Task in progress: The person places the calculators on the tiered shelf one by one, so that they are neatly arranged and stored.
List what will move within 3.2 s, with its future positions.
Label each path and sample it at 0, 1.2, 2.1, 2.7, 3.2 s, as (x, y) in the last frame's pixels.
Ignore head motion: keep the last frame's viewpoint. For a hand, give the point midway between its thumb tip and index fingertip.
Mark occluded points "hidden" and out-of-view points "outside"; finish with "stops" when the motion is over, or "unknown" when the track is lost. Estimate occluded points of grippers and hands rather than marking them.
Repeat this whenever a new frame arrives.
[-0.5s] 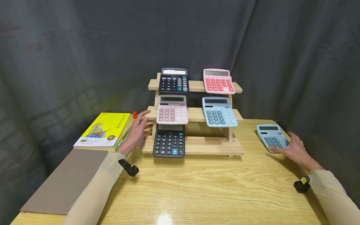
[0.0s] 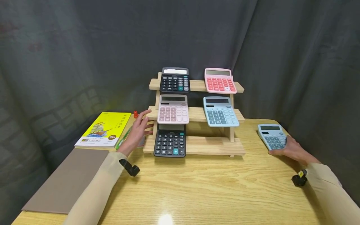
light blue calculator: (274, 137) (272, 134) (250, 150) (218, 145) (217, 141)
right hand: (285, 145) (279, 140) (256, 158) (222, 152) (220, 149)

